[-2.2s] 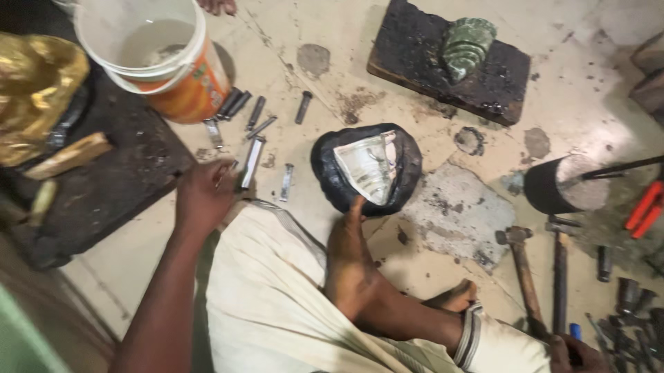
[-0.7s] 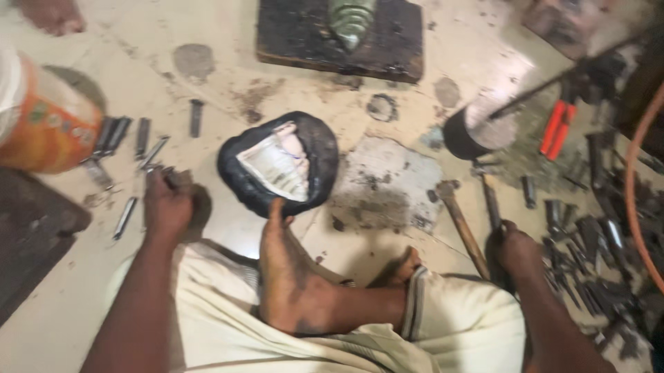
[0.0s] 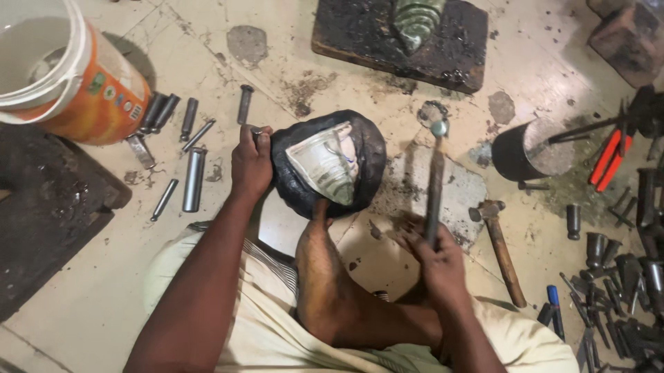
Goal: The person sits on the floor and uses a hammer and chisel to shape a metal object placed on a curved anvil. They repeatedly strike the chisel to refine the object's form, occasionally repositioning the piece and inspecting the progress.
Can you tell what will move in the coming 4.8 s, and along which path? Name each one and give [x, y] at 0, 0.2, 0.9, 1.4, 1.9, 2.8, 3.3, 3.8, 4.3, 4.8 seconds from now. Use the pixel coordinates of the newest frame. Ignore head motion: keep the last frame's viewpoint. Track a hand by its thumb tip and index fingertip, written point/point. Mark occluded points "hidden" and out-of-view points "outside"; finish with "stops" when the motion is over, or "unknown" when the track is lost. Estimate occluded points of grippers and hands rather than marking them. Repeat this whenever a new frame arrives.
silver metal piece set in black pitch block: [328, 165] [328, 165] [328, 165] [328, 165] [332, 161] [292, 180] [278, 220] [289, 225] stops
chasing hammer with dark wrapped handle: [435, 186] [422, 155] [417, 207] [415, 197] [385, 149] [334, 114] [308, 137] [387, 213] [363, 229] [386, 211]
small steel chisel: [257, 135] [229, 129] [326, 152] [256, 112] [280, 122] [201, 194] [156, 226] [286, 184] stops
left hand: [264, 133]/[262, 131] [242, 128]/[242, 127] [324, 159]/[325, 142] [269, 119]/[272, 121] [287, 126]/[277, 122] [213, 198]/[225, 201] [173, 240]/[191, 236] [291, 188]/[293, 174] [297, 195]/[287, 182] [293, 196]/[281, 182]
right hand: [415, 235]/[412, 223] [399, 217]/[405, 201] [408, 263]/[424, 234] [398, 247]/[407, 235] [357, 191]/[381, 176] [334, 163]/[345, 147] [311, 183]/[318, 165] [385, 259]/[397, 231] [367, 278]/[374, 241] [370, 269]/[378, 237]

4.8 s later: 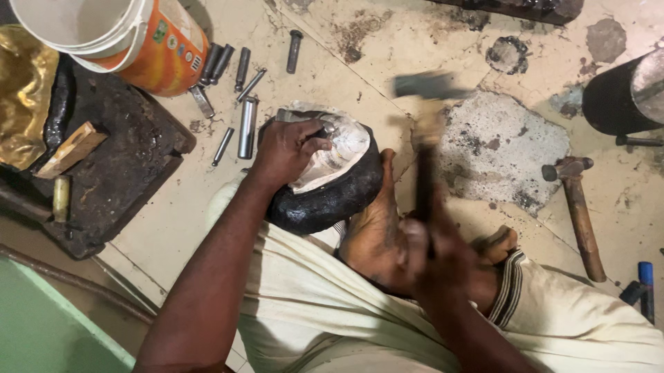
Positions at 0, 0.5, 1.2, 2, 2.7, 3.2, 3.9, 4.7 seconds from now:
chasing hammer with dark wrapped handle: [426, 161] [382, 166] [451, 133] [377, 162] [443, 121] [376, 170] [405, 153] [451, 162]
small steel chisel: [323, 131] [321, 135] [323, 132] [318, 138] [325, 133] [319, 145] [323, 139] [324, 141]
left hand: [330, 144]/[319, 129] [329, 146]/[318, 132] [331, 147]/[322, 134] [329, 144]/[325, 133] [320, 142]/[324, 139] [330, 152]/[325, 148] [319, 148]/[327, 143] [328, 147]/[329, 134]
right hand: [405, 224]/[418, 190] [403, 224]/[408, 187] [426, 214]/[447, 172] [401, 222]/[396, 167] [429, 202]/[444, 152] [410, 235]/[404, 178] [419, 232]/[428, 198] [441, 242]/[465, 201]

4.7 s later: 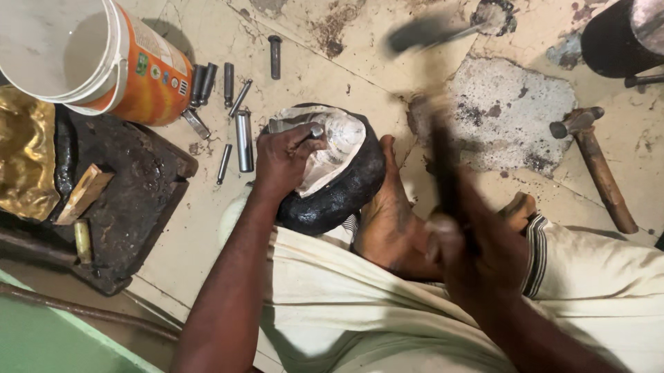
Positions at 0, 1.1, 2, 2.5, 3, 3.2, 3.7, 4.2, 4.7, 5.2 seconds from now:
chasing hammer with dark wrapped handle: [441, 135] [445, 134] [396, 119] [475, 179] [510, 226] [520, 241] outside outside outside outside
small steel chisel: [313, 133] [315, 126] [312, 129] [249, 155] [234, 139] [251, 138] hidden hidden hidden hidden
left hand: [318, 139]/[318, 125] [317, 140]/[319, 133] [318, 142]/[315, 134] [261, 160]/[265, 157] [258, 126]/[241, 142] [291, 138]/[252, 141] [291, 138]/[260, 130] [321, 120]/[312, 122] [287, 123]/[273, 108] [404, 154]/[388, 140]
right hand: [441, 220]/[462, 173] [420, 207]/[434, 175] [413, 212]/[418, 170] [491, 228]/[486, 208] [540, 233]/[535, 215] [549, 215]/[554, 189] [604, 184]/[617, 151] [598, 142]/[598, 125] outside [627, 191]/[617, 167]

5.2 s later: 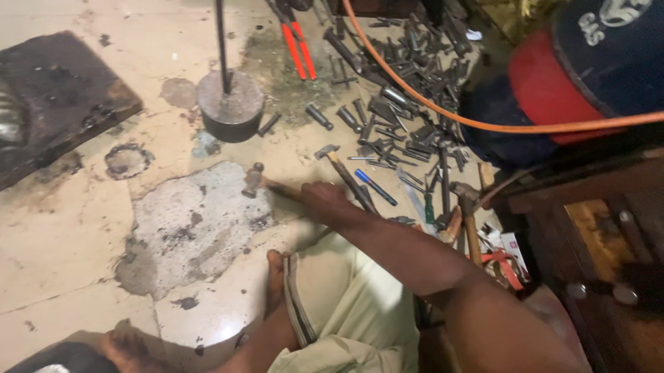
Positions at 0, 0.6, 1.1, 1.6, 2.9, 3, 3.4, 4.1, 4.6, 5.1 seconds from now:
silver metal piece set in black pitch block: [57, 363] [57, 363] [57, 363] [57, 363] [57, 363] [57, 363] outside outside outside outside
left hand: [182, 306]/[162, 309] [283, 271]/[262, 269] [98, 370]/outside [30, 346]/[4, 346] outside outside outside unknown
right hand: [304, 200]/[289, 192] [330, 272]/[322, 252] [325, 265]/[314, 248] [257, 270]/[245, 259] [115, 358]/[93, 337] outside/[80, 353] outside outside outside outside

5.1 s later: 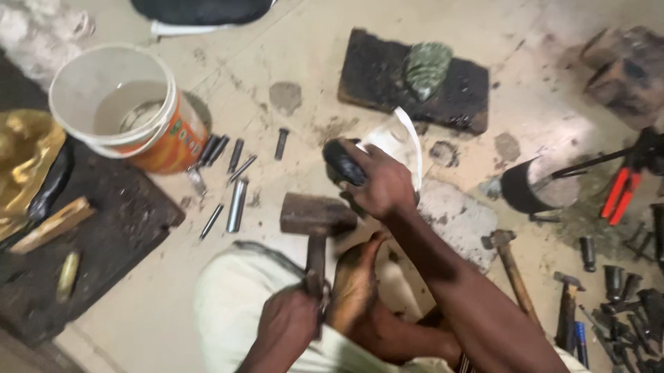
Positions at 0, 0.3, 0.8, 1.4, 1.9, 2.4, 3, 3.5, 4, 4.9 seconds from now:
silver metal piece set in black pitch block: [376, 155] [329, 158] [315, 189] [340, 204] [377, 231] [369, 237] [356, 210] [367, 236] stops
chasing hammer with dark wrapped handle: [566, 311] [566, 311] [566, 311] [566, 311] [566, 311] [566, 311] [566, 311] [566, 311] [566, 311] [492, 251]
small steel chisel: [210, 290] [210, 290] [210, 290] hidden hidden hidden hidden [289, 228] [266, 276] [365, 215]
wooden mallet: [317, 230] [311, 240] [322, 272] [365, 268] [406, 294] [424, 316] stops
left hand: [313, 299]/[312, 289] [307, 294]/[309, 288] [266, 213]/[248, 183] [325, 218]/[301, 202] [350, 245]/[329, 223] [337, 228]/[321, 227] [333, 219]/[327, 227] [295, 224]/[297, 224] [272, 241]/[269, 235] [376, 225]/[371, 220]
right hand: [347, 190]/[346, 139] [304, 204]/[298, 163] [340, 273]/[372, 234] [365, 290]/[367, 265] [412, 325]/[422, 290] [392, 226]/[413, 204] [377, 214]/[391, 185] [453, 252]/[461, 224] [588, 335]/[597, 335] [517, 293]/[513, 260]

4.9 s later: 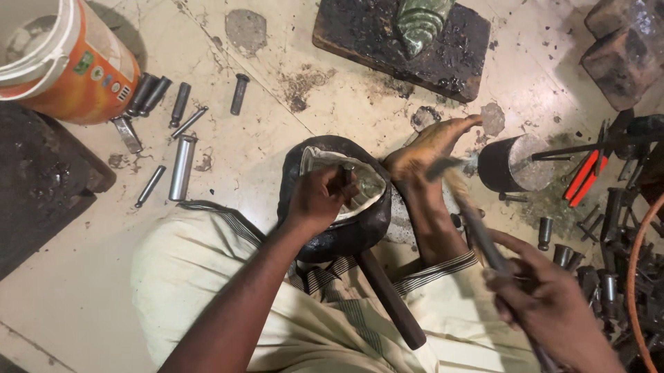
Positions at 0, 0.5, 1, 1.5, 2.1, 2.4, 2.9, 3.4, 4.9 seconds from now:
chasing hammer with dark wrapped handle: [479, 233] [426, 211] [492, 179] [406, 213] [430, 216] [456, 205] [473, 193] [452, 208] [483, 191]
small steel chisel: [345, 176] [349, 180] [349, 179] [349, 185] [351, 183] [349, 185] [353, 184] [355, 188] [349, 181]
left hand: [356, 188]/[351, 181] [343, 194]/[353, 184] [346, 195]/[352, 184] [348, 195]/[352, 184] [350, 194]/[354, 184] [345, 195]/[355, 184] [346, 196]/[356, 186] [354, 196]/[356, 186] [345, 194]/[357, 185]
right hand: [494, 278]/[496, 241] [458, 248]/[448, 212] [486, 244]/[476, 206] [450, 259]/[444, 223] [452, 258]/[443, 234] [465, 252]/[462, 215] [505, 271]/[502, 235] [460, 254]/[452, 237] [469, 280]/[474, 250]

